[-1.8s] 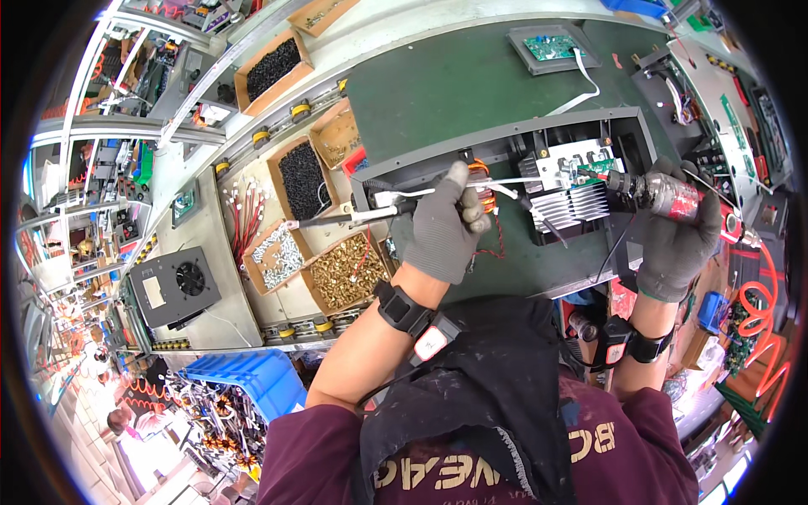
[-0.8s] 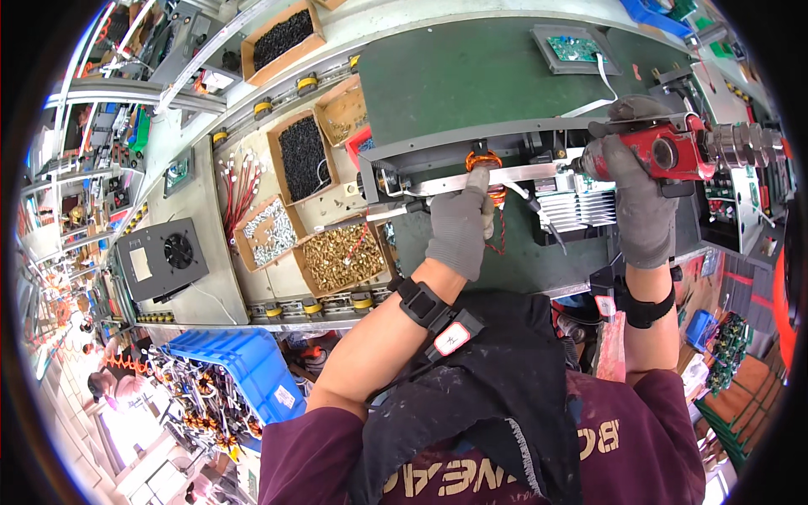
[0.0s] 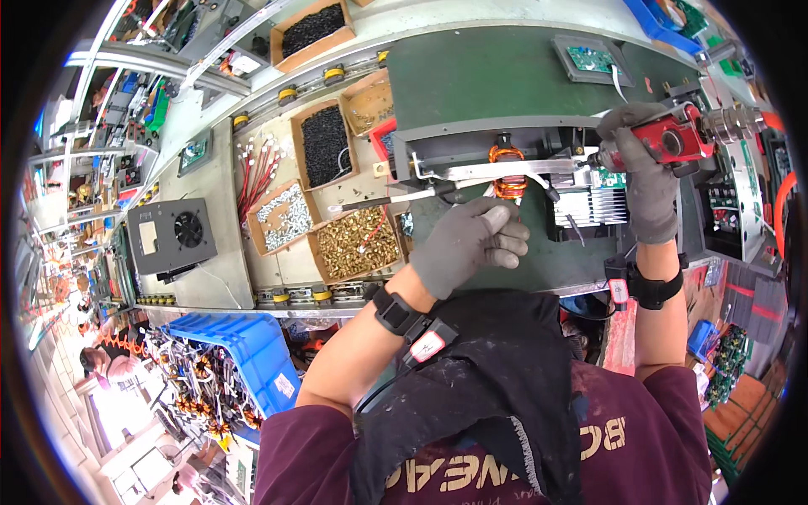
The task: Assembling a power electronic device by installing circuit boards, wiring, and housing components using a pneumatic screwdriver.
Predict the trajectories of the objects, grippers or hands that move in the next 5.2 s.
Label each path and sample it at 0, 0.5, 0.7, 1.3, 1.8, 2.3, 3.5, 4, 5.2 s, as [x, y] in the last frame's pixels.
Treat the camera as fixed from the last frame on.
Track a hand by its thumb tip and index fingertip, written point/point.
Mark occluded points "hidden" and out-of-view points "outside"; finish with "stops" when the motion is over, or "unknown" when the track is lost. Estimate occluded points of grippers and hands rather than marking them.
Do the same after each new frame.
red pneumatic screwdriver: [656, 141] [656, 238] [630, 264] [639, 374] [715, 300] [695, 248] [727, 198] [741, 252] [718, 206]
short white lead with black sleeve: [564, 212] hidden hidden hidden [561, 226] [571, 230] [589, 214] [601, 206] [593, 197]
left hand: [506, 209]/[517, 215] [514, 204]/[519, 222] [475, 220]/[490, 233] [515, 274]/[517, 305] [548, 208]/[553, 200] [549, 211]/[557, 208] [570, 195]/[580, 176] [587, 173]/[595, 196] [577, 206]/[579, 196]
right hand: [619, 136]/[620, 110] [639, 236]/[635, 170] [608, 264]/[611, 186] [625, 380]/[649, 311] [716, 298]/[721, 261] [685, 240]/[681, 212] [722, 192]/[725, 155] [734, 264]/[740, 210] [701, 196]/[710, 161]

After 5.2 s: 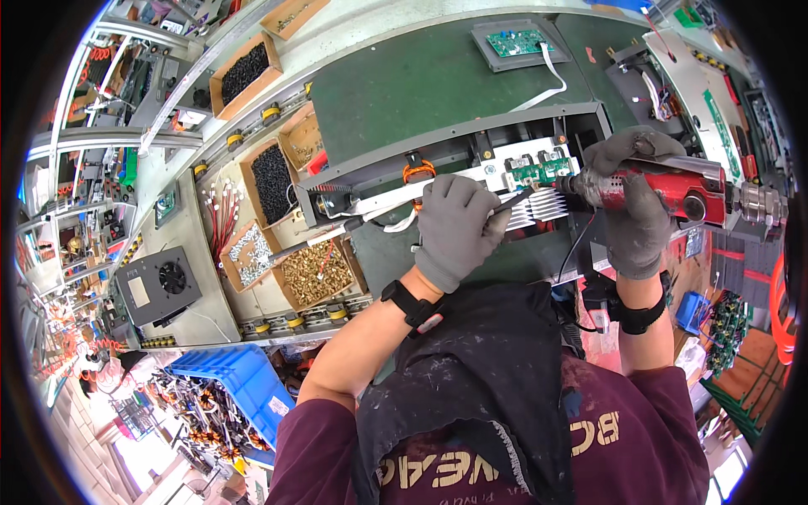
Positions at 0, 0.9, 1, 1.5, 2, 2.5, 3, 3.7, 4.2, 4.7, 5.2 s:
red pneumatic screwdriver: [656, 193] [608, 169] [609, 163] [717, 328] [674, 359] [667, 368] [743, 352] [704, 371] [688, 283] [702, 287] [733, 244]
white cable with black sleeve: [316, 239] [316, 239] [316, 239] [316, 239] [316, 239] [316, 239] [316, 239] [316, 239] [316, 239] [405, 200] [527, 157]
left hand: [498, 213]/[494, 205] [494, 230]/[507, 207] [492, 229]/[506, 206] [656, 199]/[661, 185] [662, 213]/[664, 191] [663, 208]/[664, 196] [688, 197]/[667, 218] [520, 204]/[526, 245] [356, 261]/[380, 266] [462, 278]/[454, 254] [508, 165]/[509, 156]
right hand: [631, 185]/[641, 138] [534, 188]/[547, 156] [529, 191]/[547, 154] [711, 304]/[716, 299] [669, 340]/[678, 341] [661, 347]/[672, 349] [746, 350]/[745, 336] [680, 413]/[717, 320] [699, 309]/[710, 241] [715, 313]/[724, 247] [733, 247]/[743, 194]

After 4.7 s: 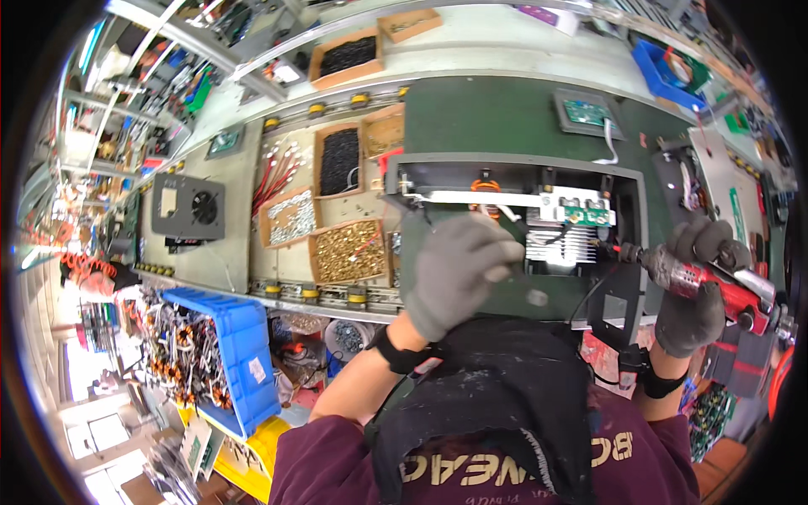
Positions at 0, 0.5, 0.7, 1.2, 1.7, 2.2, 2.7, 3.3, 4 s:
red pneumatic screwdriver: [701, 282] [725, 263] [720, 244] [695, 230] [682, 212] [666, 227] [703, 265] [685, 353] [456, 235]
white cable with black sleeve: [470, 202] [577, 197] [577, 195] [588, 228] [588, 229] [582, 239] [565, 242] [565, 242] hidden
left hand: [513, 267]/[510, 249] [563, 198]/[564, 193] [566, 196]/[566, 202] [579, 231]/[563, 234] [562, 244]/[564, 229] [560, 257]/[570, 239] [470, 265]/[476, 245] [392, 139]/[392, 139] [401, 225]/[415, 253]
right hand: [711, 298]/[717, 255] [724, 261]/[735, 231] [719, 244]/[725, 225] [654, 220]/[670, 193] [649, 196]/[665, 178] [625, 212]/[638, 199] [695, 257]/[701, 222] [684, 344]/[683, 310] [438, 242]/[494, 190]

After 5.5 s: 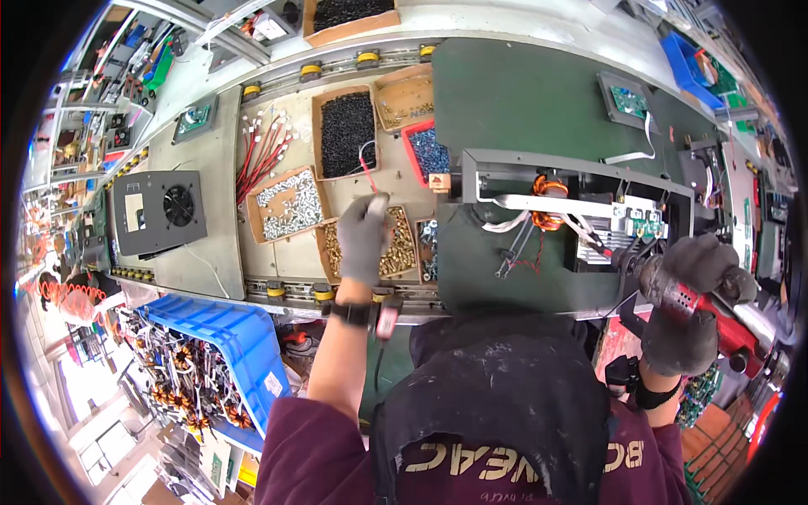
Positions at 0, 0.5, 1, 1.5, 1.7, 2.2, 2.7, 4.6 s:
red pneumatic screwdriver: [707, 313] [681, 251] [658, 227] [641, 224] [640, 223] [632, 235] [676, 338] hidden
red wire with white connector: [367, 174] [516, 231] [512, 228] [511, 227] [509, 227] [517, 230] [517, 227] [480, 250]
left hand: [391, 209]/[396, 206] [505, 253]/[500, 251] [498, 250]/[488, 253] [496, 248]/[484, 257] [495, 248]/[483, 257] [509, 256]/[498, 262] [512, 247]/[504, 232] [464, 232]/[413, 169]
right hand: [700, 329]/[717, 280] [669, 249]/[685, 200] [637, 223]/[649, 171] [602, 217]/[621, 172] [597, 218]/[618, 172] [560, 218]/[586, 178] [650, 332]/[660, 301] unknown

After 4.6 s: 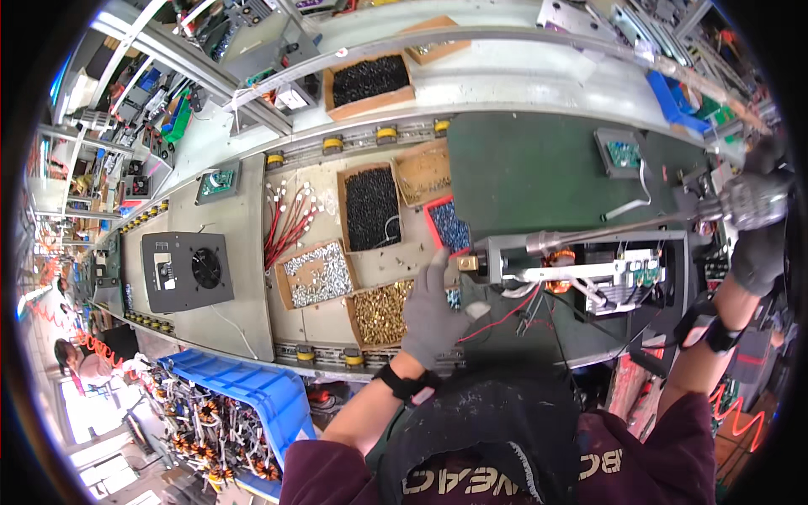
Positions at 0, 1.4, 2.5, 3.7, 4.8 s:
grey metal device chassis: [591, 274] [597, 276] [589, 261] [582, 324] [557, 334]
silver pneumatic wrench with long shaft: [732, 206] [734, 68] outside hidden hidden
left hand: [489, 303]/[442, 250] [499, 282]/[480, 225] [493, 246]/[470, 194] [602, 340]/[616, 307] [444, 422]/[441, 410]

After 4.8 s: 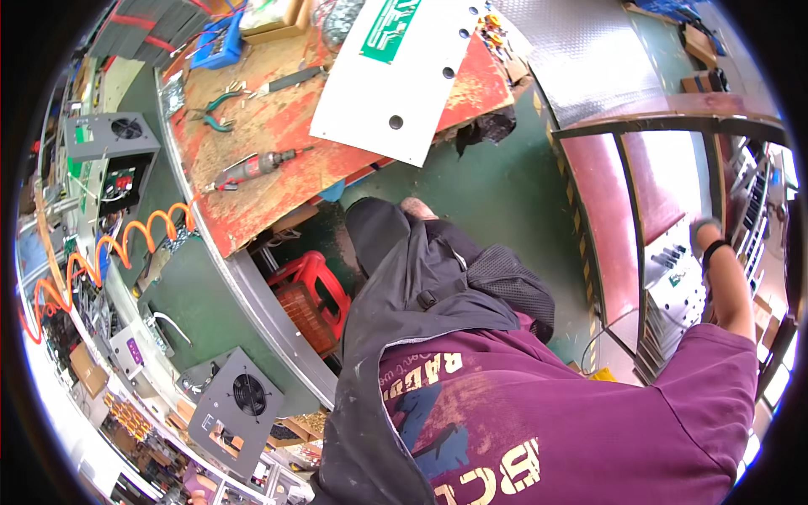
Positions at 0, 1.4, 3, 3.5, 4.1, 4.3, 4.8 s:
grey metal device chassis: [234, 410] [234, 410] [222, 428] [213, 432] [207, 471] stops
metal panel with green circuit board: [398, 63] [433, 31] outside outside [227, 490] [223, 478] [224, 469]
left hand: [362, 407]/[359, 403] [412, 395]/[411, 391] outside outside outside/[246, 498] [248, 501]/[243, 491] [235, 488]/[231, 478]
right hand: [695, 247]/[696, 238] [516, 90]/[500, 89] [218, 407]/[224, 402] [222, 416]/[230, 415] [202, 451]/[203, 454] [203, 441]/[207, 449] [195, 440]/[197, 445]

